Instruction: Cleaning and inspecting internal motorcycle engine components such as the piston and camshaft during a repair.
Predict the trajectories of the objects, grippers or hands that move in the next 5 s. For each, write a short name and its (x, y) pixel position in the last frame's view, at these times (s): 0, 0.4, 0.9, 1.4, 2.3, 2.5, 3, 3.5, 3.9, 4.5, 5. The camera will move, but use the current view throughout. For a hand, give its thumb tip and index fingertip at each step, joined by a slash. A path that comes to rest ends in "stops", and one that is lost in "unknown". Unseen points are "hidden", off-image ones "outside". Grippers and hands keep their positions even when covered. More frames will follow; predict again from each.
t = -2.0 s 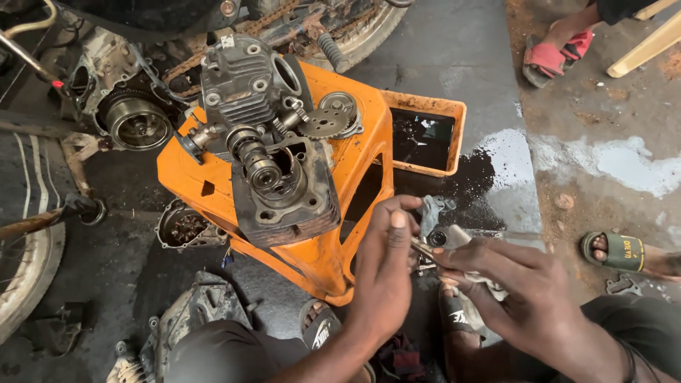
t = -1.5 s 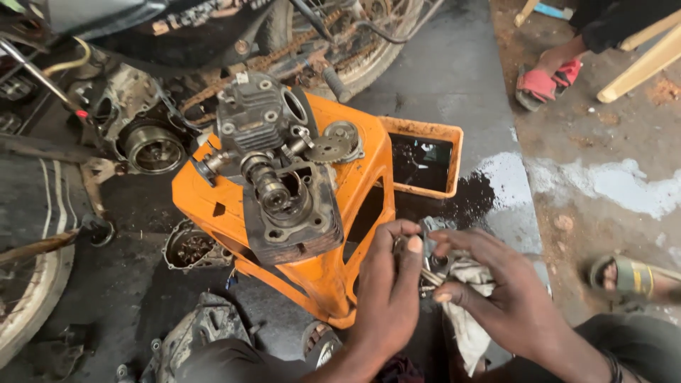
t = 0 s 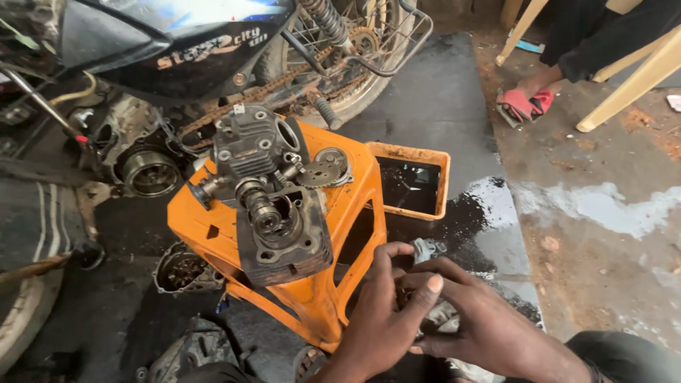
dirty white rag: (452, 330) (443, 316) (463, 322) (484, 306) (485, 317) (488, 311) (485, 313) (452, 303) (465, 293) (450, 331) (463, 313)
steel rocker arm with shaft: (405, 298) (404, 301) (415, 313) (435, 298) (426, 301) (407, 295) (363, 302) (365, 297) (370, 303) (372, 308) (362, 311)
left hand: (438, 284)/(406, 249) (433, 280)/(409, 246) (431, 285)/(425, 266) (452, 336)/(430, 256) (445, 343)/(419, 263) (427, 330)/(397, 258) (384, 336)/(341, 267) (389, 327)/(344, 262) (395, 326)/(353, 266) (397, 330)/(352, 267) (391, 322)/(342, 272)
right hand: (419, 351)/(400, 284) (423, 348)/(402, 280) (428, 311)/(419, 286) (448, 297)/(439, 272) (448, 306)/(437, 276) (448, 302)/(438, 265) (448, 305)/(437, 271) (428, 324)/(411, 264) (436, 322)/(425, 292) (429, 345)/(416, 270) (418, 359)/(406, 322)

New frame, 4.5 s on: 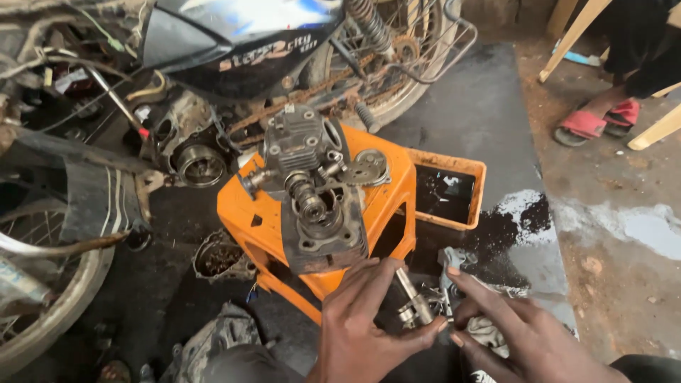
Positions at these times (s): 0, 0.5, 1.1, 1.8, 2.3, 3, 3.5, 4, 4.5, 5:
dirty white rag: (487, 334) (501, 319) (489, 303) (512, 319) (537, 327) (549, 341) (558, 328) (594, 278) (605, 283) (576, 263)
steel rocker arm with shaft: (414, 300) (404, 300) (436, 319) (397, 300) (233, 240) (269, 217) (275, 214) stops
left hand: (436, 325)/(396, 260) (432, 315)/(388, 263) (450, 354)/(424, 281) (429, 332)/(395, 263) (254, 258)/(231, 215) (273, 243)/(269, 219) (265, 234)/(248, 205) (485, 354)/(470, 325) (446, 348)/(436, 332) unknown
right hand: (463, 347)/(455, 271) (451, 360)/(441, 322) (457, 358)/(453, 323) (479, 323)/(467, 298) (496, 317)/(485, 301) (506, 329)/(492, 306) (524, 307)/(507, 287) (569, 256)/(545, 255) (558, 274)/(552, 264) (531, 257)/(528, 247)

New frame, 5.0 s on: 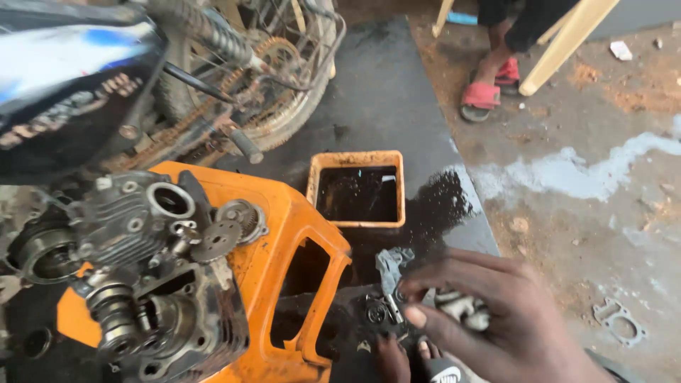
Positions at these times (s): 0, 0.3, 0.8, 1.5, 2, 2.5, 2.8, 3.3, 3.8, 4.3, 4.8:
dirty white rag: (464, 311) (466, 307) (379, 257) (306, 356) outside (338, 377) (354, 367) (358, 371) (342, 340) (308, 319) (321, 335)
steel rocker arm with shaft: (395, 328) (394, 306) (304, 324) outside outside outside outside outside (271, 353) (267, 360) (254, 376)
right hand: (412, 317)/(410, 295) (420, 262)/(415, 247) (387, 220)/(377, 157) (312, 363)/(299, 328) (352, 372)/(290, 329) (353, 366)/(315, 341) (368, 331)/(344, 312) (336, 321)/(341, 306) (347, 290)/(320, 265) (339, 319)/(306, 259) (328, 367)/(308, 340)

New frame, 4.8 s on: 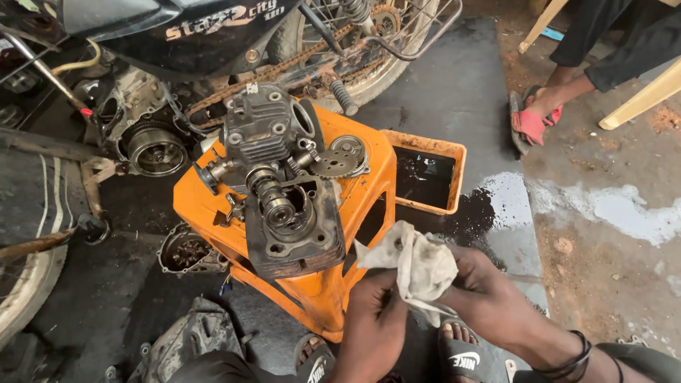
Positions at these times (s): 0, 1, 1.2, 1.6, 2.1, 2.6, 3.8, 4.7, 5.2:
dirty white rag: (417, 266) (430, 277) (438, 274) (438, 245) (420, 275) (415, 258) (413, 267) (436, 268) (437, 267)
steel rocker arm with shaft: (396, 262) (376, 278) (383, 266) (418, 277) (372, 262) (373, 259) (368, 287) (405, 273) (407, 269)
left hand: (410, 282)/(421, 282) (401, 282)/(389, 270) (411, 281)/(396, 263) (427, 288)/(415, 270) (397, 281)/(393, 267) (392, 271)/(390, 267) (393, 278)/(396, 278) (403, 273)/(403, 274) (396, 258)/(408, 279)
right hand: (419, 293)/(403, 269) (442, 280)/(422, 261) (443, 272)/(425, 263) (446, 245)/(432, 243) (445, 280)/(419, 251) (428, 279)/(421, 262) (441, 287)/(418, 251) (433, 263)/(417, 250) (447, 272)/(437, 234)

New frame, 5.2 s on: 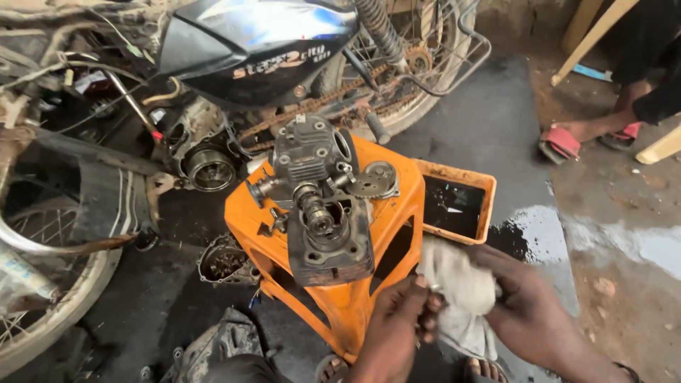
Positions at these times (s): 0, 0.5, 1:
dirty white rag: (460, 293) (528, 245) (461, 264)
steel rocker arm with shaft: (431, 293) (416, 274) (403, 266)
left hand: (420, 281)/(431, 302) (397, 278)/(412, 290) (379, 276)/(401, 289)
right hand: (469, 297)/(460, 261) (550, 282)/(545, 264) (466, 290)/(458, 269)

